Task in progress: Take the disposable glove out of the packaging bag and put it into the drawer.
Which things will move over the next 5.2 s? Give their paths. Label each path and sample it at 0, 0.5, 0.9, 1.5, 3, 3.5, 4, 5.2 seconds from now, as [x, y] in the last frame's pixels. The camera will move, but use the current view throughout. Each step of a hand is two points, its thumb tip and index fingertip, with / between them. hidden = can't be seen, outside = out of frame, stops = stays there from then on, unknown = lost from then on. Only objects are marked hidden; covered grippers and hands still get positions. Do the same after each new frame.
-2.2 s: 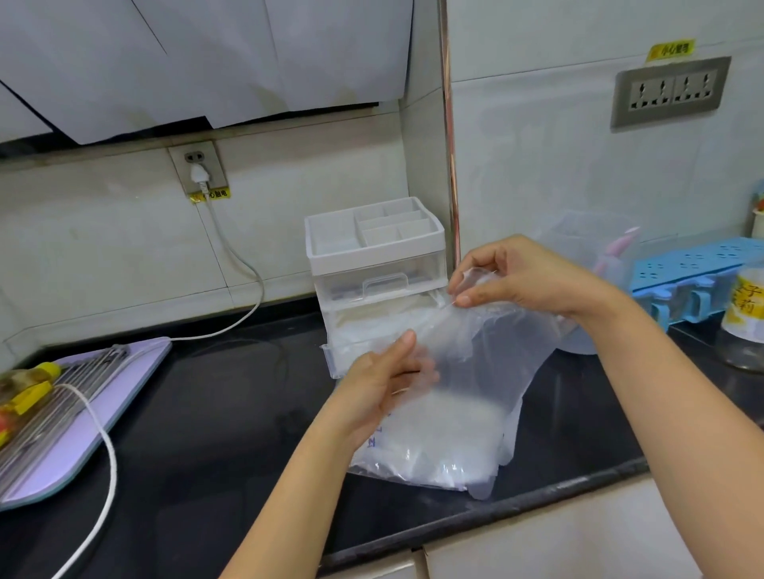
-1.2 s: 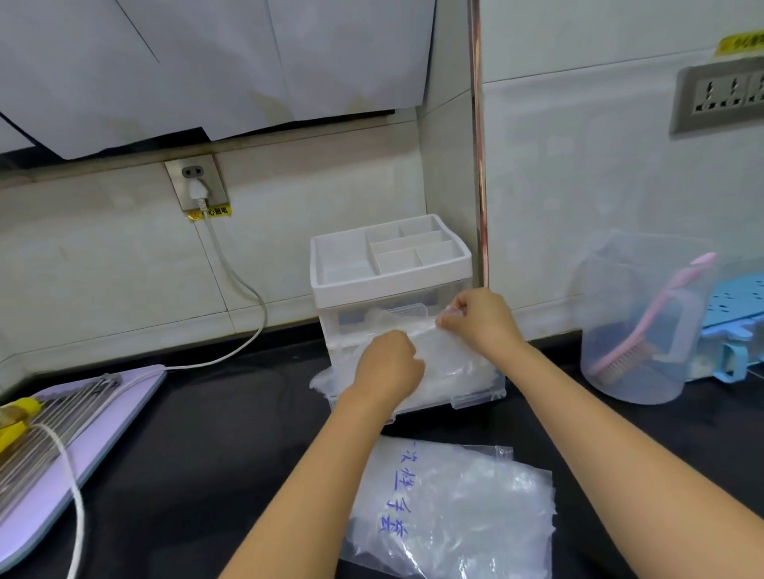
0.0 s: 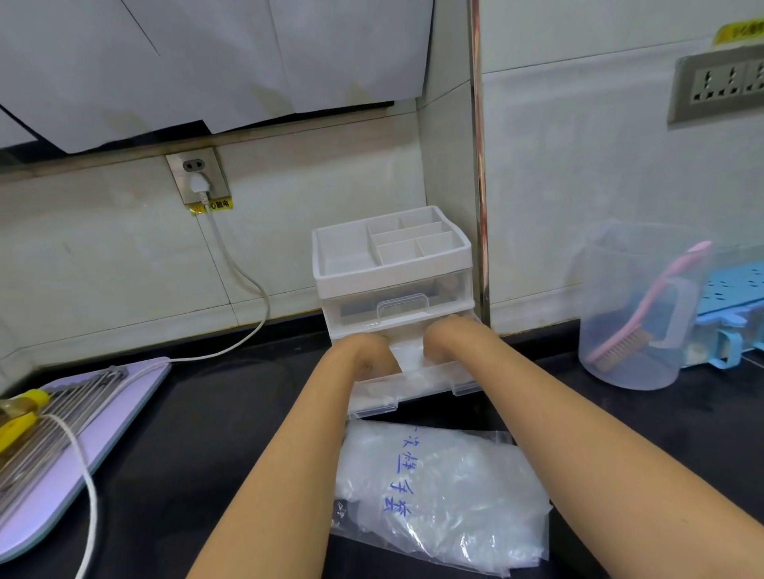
clear disposable plastic glove: [407, 356] [417, 369] [417, 369] [417, 369] [417, 369] [417, 369] [417, 369] hidden
clear disposable plastic glove: hidden hidden hidden hidden [695, 539] hidden outside [425, 341]
left hand: [393, 377]/[384, 356] [409, 352]/[390, 333] [473, 417]/[470, 432] [538, 520]/[515, 458] [530, 512]/[503, 460] [587, 510]/[589, 461] [506, 500]/[488, 517] [410, 325]/[417, 332]
right hand: [436, 350]/[440, 345] [454, 332]/[448, 340] [528, 423]/[524, 425] [546, 463]/[541, 461] [630, 430]/[582, 403] outside/[524, 492] [544, 526]/[532, 497] [450, 292]/[451, 304]

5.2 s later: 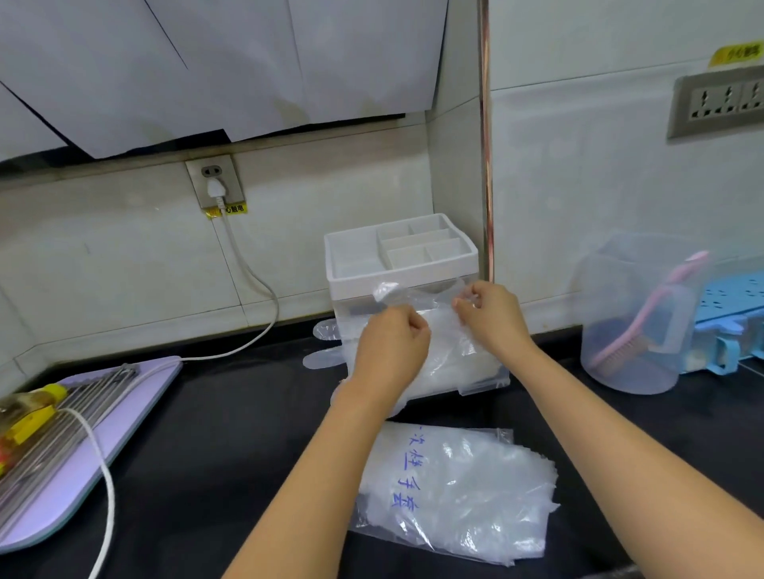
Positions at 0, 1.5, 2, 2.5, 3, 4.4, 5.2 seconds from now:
clear disposable plastic glove: [436, 340] [411, 359] [429, 369] stops
clear disposable plastic glove: hidden hidden hidden hidden hidden [545, 495] [630, 462]
left hand: [419, 326]/[426, 333] [372, 365]/[382, 360] [368, 366]/[383, 358] [459, 379]/[438, 398] [528, 519]/[504, 467] [499, 504]/[498, 466] [499, 509]/[500, 470]
right hand: [457, 296]/[458, 307] [424, 354]/[435, 343] [445, 334]/[443, 329] [516, 383]/[538, 407] [528, 532]/[523, 481] [581, 474]/[582, 486] [641, 422]/[603, 406]

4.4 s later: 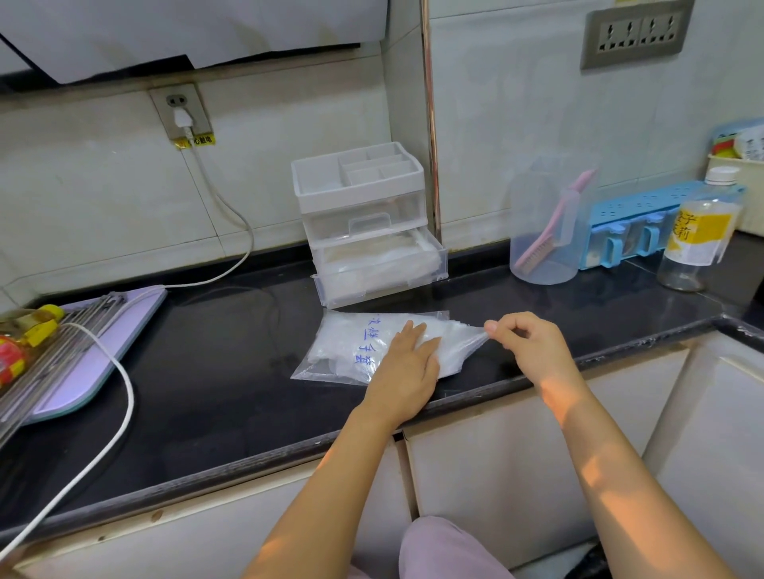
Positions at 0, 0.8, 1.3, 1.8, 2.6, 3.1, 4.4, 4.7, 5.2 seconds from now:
clear disposable plastic glove: [463, 340] [511, 299] [509, 328] [467, 309] [343, 165] [374, 238] [375, 269] [374, 270] [380, 265]
left hand: [432, 351]/[435, 332] [432, 354]/[435, 334] [457, 270]/[478, 284] [410, 294]/[405, 303] [297, 132]/[298, 135] [357, 255]/[345, 259] [343, 282]/[346, 271] [345, 280]/[349, 264] [353, 268]/[354, 249]
right hand: [487, 322]/[488, 332] [519, 271]/[497, 264] [480, 285]/[447, 289] [472, 256]/[481, 263] [388, 151]/[386, 146] [420, 222]/[405, 231] [401, 265]/[393, 258] [398, 263]/[394, 256] [421, 228]/[420, 238]

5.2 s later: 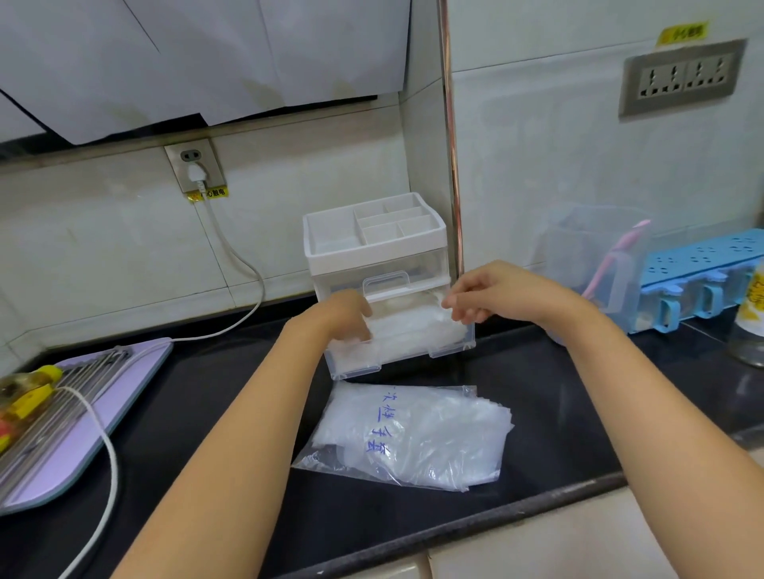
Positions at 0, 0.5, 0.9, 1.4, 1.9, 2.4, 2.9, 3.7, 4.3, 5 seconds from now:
clear disposable plastic glove: hidden hidden hidden hidden [492, 450] [573, 433] [540, 460] [488, 518] [446, 420] [401, 313]
left hand: [367, 336]/[368, 312] [451, 404]/[450, 407] [489, 452]/[471, 420] [487, 454]/[474, 416] [482, 454]/[470, 417] [486, 458]/[471, 421] [461, 407]/[489, 396] [454, 417]/[462, 443] [383, 370]/[394, 382] [369, 279]/[380, 281]
right hand: [444, 299]/[443, 309] [497, 416]/[476, 397] [484, 442]/[469, 421] [487, 428]/[476, 425] [532, 431]/[525, 424] [607, 345]/[592, 343] [518, 328]/[516, 343] [484, 430]/[461, 360] [410, 324]/[421, 336] [428, 264]/[430, 281]

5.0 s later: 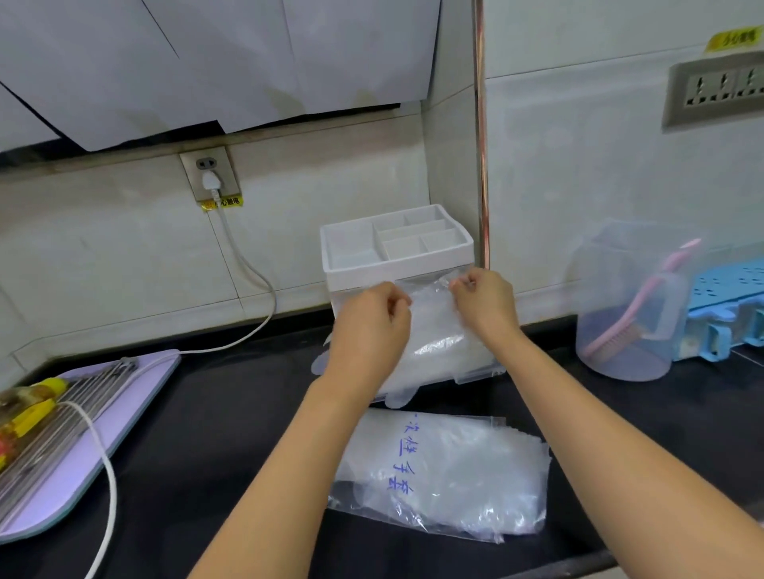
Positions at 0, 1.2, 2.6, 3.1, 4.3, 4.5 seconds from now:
clear disposable plastic glove: [427, 334] [417, 359] [422, 355] stops
left hand: [395, 298]/[406, 301] [427, 348]/[430, 346] [405, 347]/[404, 320] [503, 484]/[481, 439] [502, 496]/[500, 452] [502, 495]/[499, 454]
right hand: [455, 281]/[457, 299] [422, 333]/[418, 341] [462, 345]/[511, 366] [507, 484]/[526, 433] [627, 451]/[625, 434] [624, 442]/[614, 451]

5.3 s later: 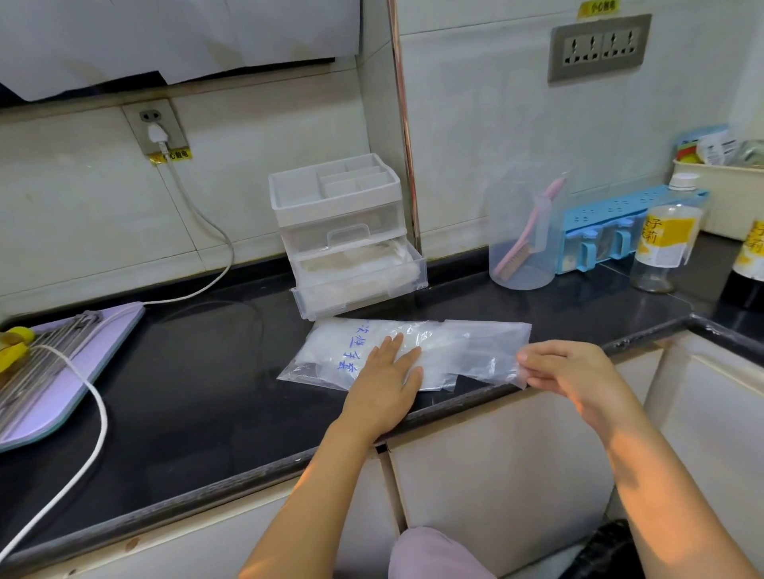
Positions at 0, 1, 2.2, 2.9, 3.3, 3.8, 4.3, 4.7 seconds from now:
clear disposable plastic glove: [487, 351] [506, 331] [461, 307] [341, 259] [365, 263] [368, 279] [358, 281] [361, 278]
left hand: [419, 365]/[419, 343] [470, 350]/[483, 340] [410, 283]/[405, 291] [280, 200]/[277, 201] [347, 256]/[352, 262] [364, 276]/[362, 269] [341, 296]/[341, 270] [340, 298]/[341, 269]
right hand: [517, 358]/[515, 356] [527, 280]/[535, 287] [449, 220]/[466, 209] [372, 206]/[383, 218] [380, 231]/[388, 240] [360, 253]/[360, 262] [383, 272]/[379, 268] [386, 258]/[382, 258]

